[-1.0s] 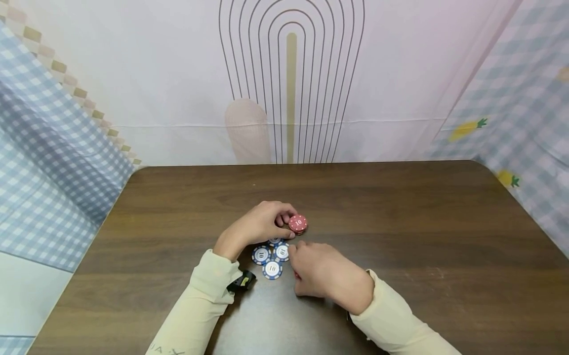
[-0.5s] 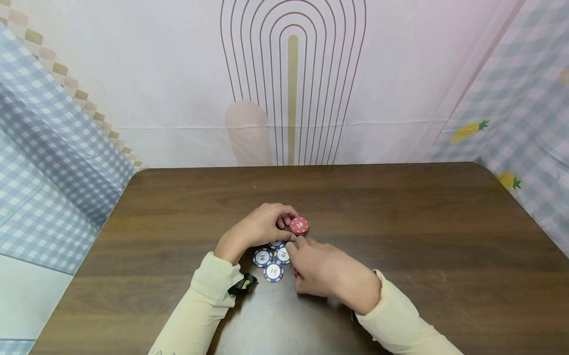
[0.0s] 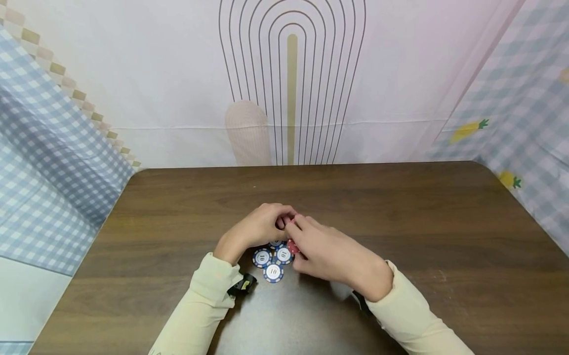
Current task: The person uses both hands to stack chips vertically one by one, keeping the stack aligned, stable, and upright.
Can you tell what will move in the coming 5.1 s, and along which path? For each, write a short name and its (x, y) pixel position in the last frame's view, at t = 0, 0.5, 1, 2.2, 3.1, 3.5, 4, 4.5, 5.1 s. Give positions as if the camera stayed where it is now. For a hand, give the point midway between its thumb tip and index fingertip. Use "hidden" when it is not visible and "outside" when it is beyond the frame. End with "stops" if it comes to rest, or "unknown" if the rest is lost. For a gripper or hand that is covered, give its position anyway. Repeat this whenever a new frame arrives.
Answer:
red poker chip: (293, 247) (297, 224) stops
left hand: (297, 228) (298, 230) (299, 229) (298, 228) (297, 227) (284, 207) (279, 212) (285, 215) (274, 221)
right hand: (297, 245) (301, 225) (302, 228) stops

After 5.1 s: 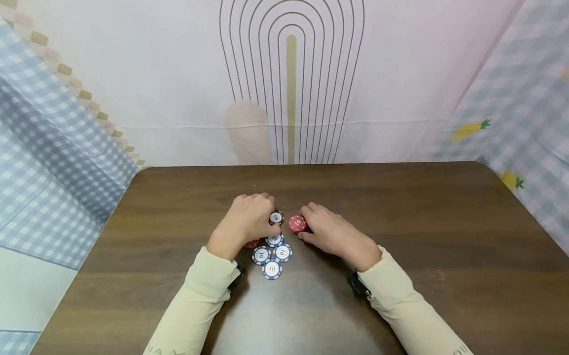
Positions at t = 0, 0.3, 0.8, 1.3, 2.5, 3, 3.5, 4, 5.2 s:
black poker chip: (276, 218) (278, 214) (294, 221) (298, 222) (297, 222) (297, 222) (297, 222) (297, 222) hidden
black poker chip: hidden hidden hidden hidden (260, 224) (261, 223) (260, 221) (265, 212) (297, 221)
left hand: (274, 220) (275, 217) (289, 225) (294, 226) (264, 221) (265, 227) (264, 230) (266, 219) (300, 221)

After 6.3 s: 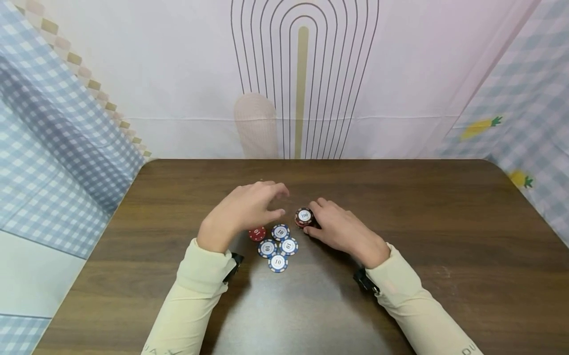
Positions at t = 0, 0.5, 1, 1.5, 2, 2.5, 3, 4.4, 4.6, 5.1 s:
blue and white poker chip: (281, 232) (281, 232) (281, 230) (281, 222) (294, 205) (304, 212) stops
left hand: (288, 206) (286, 232) (286, 235) (285, 226) (298, 206) (310, 208) (311, 212) (270, 224) (263, 231) (260, 234)

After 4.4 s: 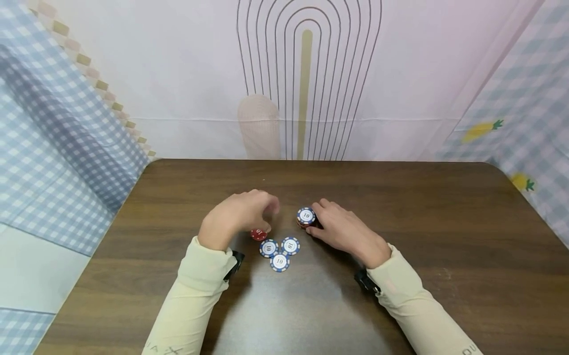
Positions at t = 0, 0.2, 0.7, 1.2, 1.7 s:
red poker chip: (259, 234) (259, 234) (263, 231) (268, 223) (272, 210)
left hand: (272, 224) (265, 230) (262, 233) (269, 230) (273, 218)

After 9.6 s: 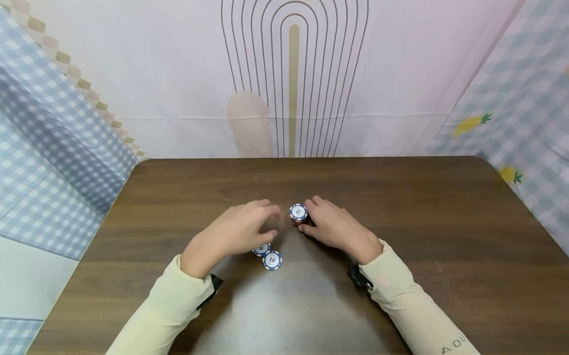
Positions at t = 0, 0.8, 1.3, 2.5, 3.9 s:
blue and white poker chip: (261, 249) (262, 247) (262, 248) (292, 212) (298, 212)
left hand: (280, 227) (264, 250) (266, 252) (295, 213) (293, 214)

